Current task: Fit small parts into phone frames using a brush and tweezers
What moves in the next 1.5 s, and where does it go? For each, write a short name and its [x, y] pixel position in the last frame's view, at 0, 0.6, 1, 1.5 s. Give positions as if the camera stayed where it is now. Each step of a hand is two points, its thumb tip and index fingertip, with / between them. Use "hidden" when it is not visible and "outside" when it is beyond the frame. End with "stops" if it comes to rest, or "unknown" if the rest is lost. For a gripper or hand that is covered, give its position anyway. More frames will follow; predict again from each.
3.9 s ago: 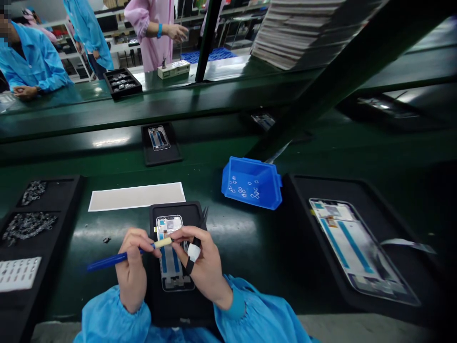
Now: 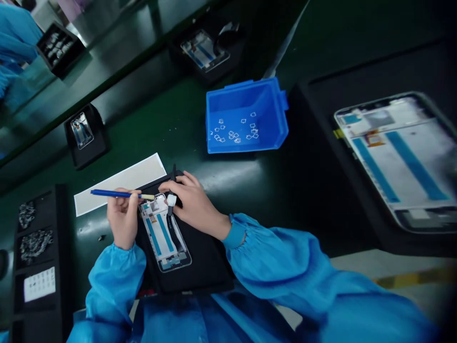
blue-handled brush: [121, 194] [162, 212] [147, 206] [148, 206]
black tweezers with white tape: [172, 195] [193, 181] [176, 189] [177, 190]
left hand: [134, 192]/[127, 193] [149, 216]/[157, 199] [144, 209]/[146, 196] [143, 210]/[148, 196]
right hand: [172, 198]/[158, 192] [177, 178]/[165, 178] [160, 193]/[164, 194] [161, 194]/[165, 197]

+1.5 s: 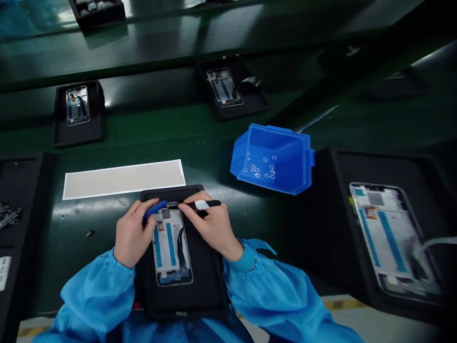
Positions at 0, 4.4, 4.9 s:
blue-handled brush: [155, 210] [136, 262] [145, 276]
black tweezers with white tape: [200, 204] outside [191, 204]
black tray with phone frame: [179, 252] [166, 239] [171, 253]
left hand: [150, 212]/[158, 199] [131, 260]/[124, 230] [136, 280]/[132, 241]
right hand: [181, 202]/[183, 207] outside [191, 205]/[174, 198]

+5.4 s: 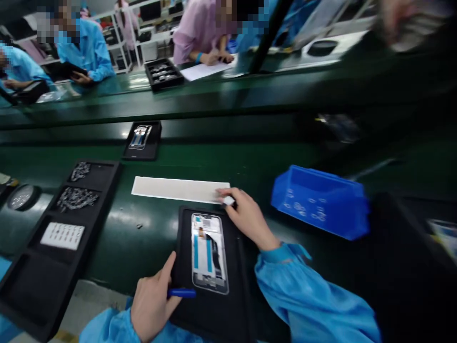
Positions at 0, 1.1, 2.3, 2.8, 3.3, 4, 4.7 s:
blue-handled brush: [181, 293] [131, 228] [173, 272] [184, 298] [215, 281] [203, 276] [211, 294]
black tweezers with white tape: [228, 200] [164, 232] [222, 265] [224, 272] [231, 234] [231, 230] [234, 246]
small black part: [139, 226] [150, 232] [139, 221] stops
left hand: [173, 285]/[172, 252] [151, 231]/[151, 234] [192, 266]/[193, 267] [193, 283]/[197, 280] [220, 267]/[230, 262] [213, 256]/[217, 259] [204, 254]/[209, 253]
right hand: [224, 200]/[217, 196] [153, 232]/[150, 228] [201, 272]/[202, 254] [210, 270]/[206, 256] [228, 225]/[209, 224] [233, 228]/[213, 223] [216, 247]/[216, 239]

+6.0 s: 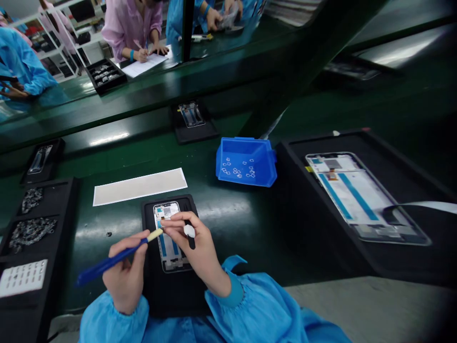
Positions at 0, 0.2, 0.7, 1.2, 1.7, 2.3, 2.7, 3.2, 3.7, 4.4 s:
blue-handled brush: [120, 257] [115, 240] [120, 245] [130, 221] [147, 203] [148, 212] [151, 213] [159, 216] [158, 208] [177, 238]
black tweezers with white tape: [189, 232] [186, 233] [184, 229] [194, 218] [220, 194] [186, 211] [185, 212] [188, 205] [184, 211] [201, 206]
left hand: [142, 242]/[140, 242] [135, 231]/[130, 231] [142, 234]/[136, 235] [138, 218]/[135, 218] [161, 204]/[160, 201] [164, 211]/[165, 207] [167, 211]/[169, 208] [171, 213]/[172, 209] [171, 209]/[170, 208] [160, 231]/[169, 223]
right hand: [165, 227]/[171, 221] [162, 229]/[169, 221] [164, 227]/[168, 219] [179, 216]/[183, 208] [209, 191]/[203, 186] [184, 217]/[174, 205] [185, 217]/[174, 204] [184, 216]/[174, 204] [184, 217]/[172, 205] [182, 206]/[183, 207]

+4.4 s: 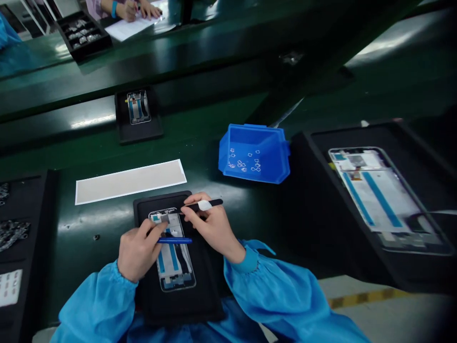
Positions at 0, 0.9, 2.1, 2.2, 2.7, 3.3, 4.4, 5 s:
blue-handled brush: [174, 240] [176, 240] [104, 167] [122, 127] [83, 136] [68, 193] [88, 245] [103, 267]
black tweezers with white tape: [202, 206] [193, 213] [226, 229] [230, 230] [197, 212] [211, 193] [193, 225] [134, 239]
black tray with phone frame: [176, 257] [176, 257] [152, 168] [156, 133] [142, 113] stops
black tray with phone frame: [139, 112] [139, 112] [139, 112] [139, 112] [102, 123] [125, 181] [164, 255] [164, 255]
small black part: [96, 237] [96, 237] hidden hidden hidden hidden [104, 238] [111, 248]
left hand: [155, 233]/[165, 224] [156, 231]/[166, 222] [126, 172]/[121, 163] [135, 135]/[129, 131] [88, 131]/[81, 131] [85, 199]/[84, 183] [99, 241]/[100, 236] [111, 248]/[109, 245]

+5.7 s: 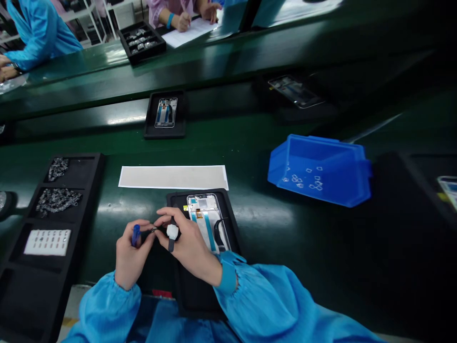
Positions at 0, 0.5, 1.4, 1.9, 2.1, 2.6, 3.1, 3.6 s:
blue-handled brush: [136, 235] [136, 234] [162, 258] [158, 259] [157, 256] [142, 237] [128, 215] [147, 242]
black tweezers with white tape: [173, 232] [174, 223] [175, 225] [178, 236] [177, 235] [177, 233] [180, 223] [182, 222]
left hand: [151, 231]/[146, 224] [146, 227]/[144, 221] [150, 235]/[161, 229] [150, 234]/[158, 230] [151, 233]/[159, 230] [153, 231]/[156, 229] [150, 221]/[150, 219] [154, 227]/[156, 222]
right hand: [158, 230]/[156, 214] [156, 232]/[160, 207] [166, 230]/[154, 214] [165, 229]/[155, 220] [168, 229]/[155, 219] [167, 229]/[158, 216] [167, 226]/[163, 209] [166, 228]/[164, 208]

